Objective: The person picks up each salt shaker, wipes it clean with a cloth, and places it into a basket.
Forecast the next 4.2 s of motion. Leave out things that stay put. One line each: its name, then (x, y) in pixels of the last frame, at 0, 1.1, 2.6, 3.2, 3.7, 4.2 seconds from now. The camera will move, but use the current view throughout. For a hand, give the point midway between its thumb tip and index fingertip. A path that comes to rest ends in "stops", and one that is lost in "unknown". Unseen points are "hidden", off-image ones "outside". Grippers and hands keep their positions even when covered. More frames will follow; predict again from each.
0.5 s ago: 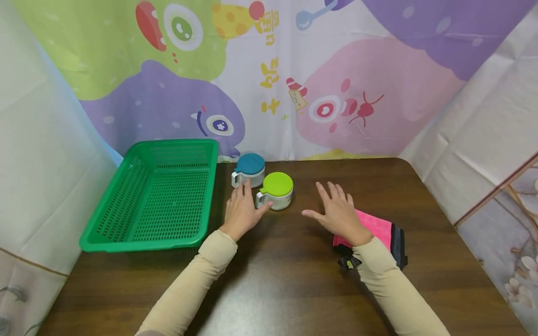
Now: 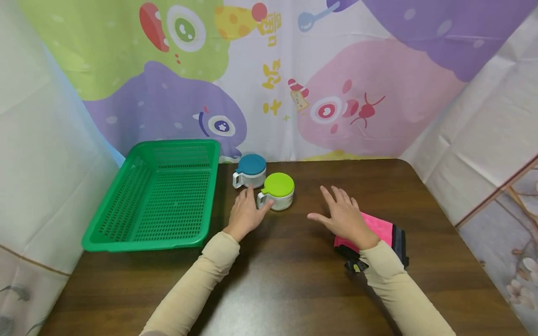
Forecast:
pink and black cloth: (377, 234) (377, 234) (364, 237) stops
right hand: (311, 199) (326, 209) (344, 230) stops

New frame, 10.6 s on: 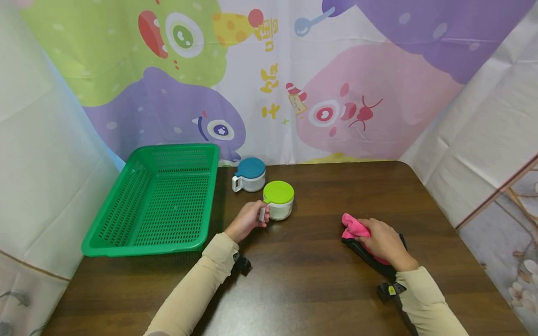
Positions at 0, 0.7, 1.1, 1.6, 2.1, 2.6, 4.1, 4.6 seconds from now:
pink and black cloth: (363, 239) (363, 239) (363, 239) (363, 239) (363, 239) (360, 239) (353, 238) (340, 231)
right hand: (349, 227) (348, 227) (348, 228) (348, 228) (348, 228) (346, 223) (341, 221) (330, 215)

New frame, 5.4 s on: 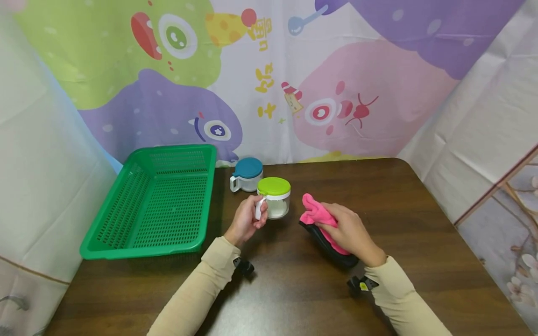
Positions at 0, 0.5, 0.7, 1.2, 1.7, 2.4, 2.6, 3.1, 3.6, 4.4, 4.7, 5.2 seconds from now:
pink and black cloth: (322, 227) (311, 223) (308, 222) (298, 219) (296, 220) (292, 221) (291, 222) (293, 222) (292, 213) (287, 213) (288, 216) (293, 217)
right hand: (312, 213) (301, 211) (298, 210) (290, 209) (285, 212) (282, 216) (283, 217) (285, 217) (286, 208) (279, 215) (281, 219) (287, 219)

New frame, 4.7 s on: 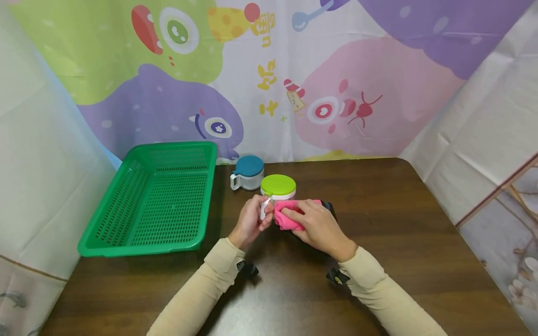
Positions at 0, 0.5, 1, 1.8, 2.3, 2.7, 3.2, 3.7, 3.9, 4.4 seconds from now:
pink and black cloth: (289, 216) (294, 216) (293, 212) (298, 215) (303, 212) (309, 210) (301, 219) (302, 219) (305, 219) (312, 217)
right hand: (282, 219) (288, 218) (288, 208) (291, 198) (299, 194) (305, 193) (295, 200) (296, 198) (298, 198) (304, 195)

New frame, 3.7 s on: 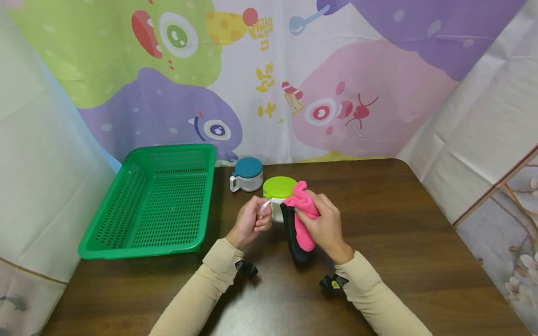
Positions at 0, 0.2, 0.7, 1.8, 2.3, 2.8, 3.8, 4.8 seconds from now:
right hand: (295, 199) (297, 198) (303, 195) (292, 203) (292, 210) (297, 205) (294, 202) (288, 208)

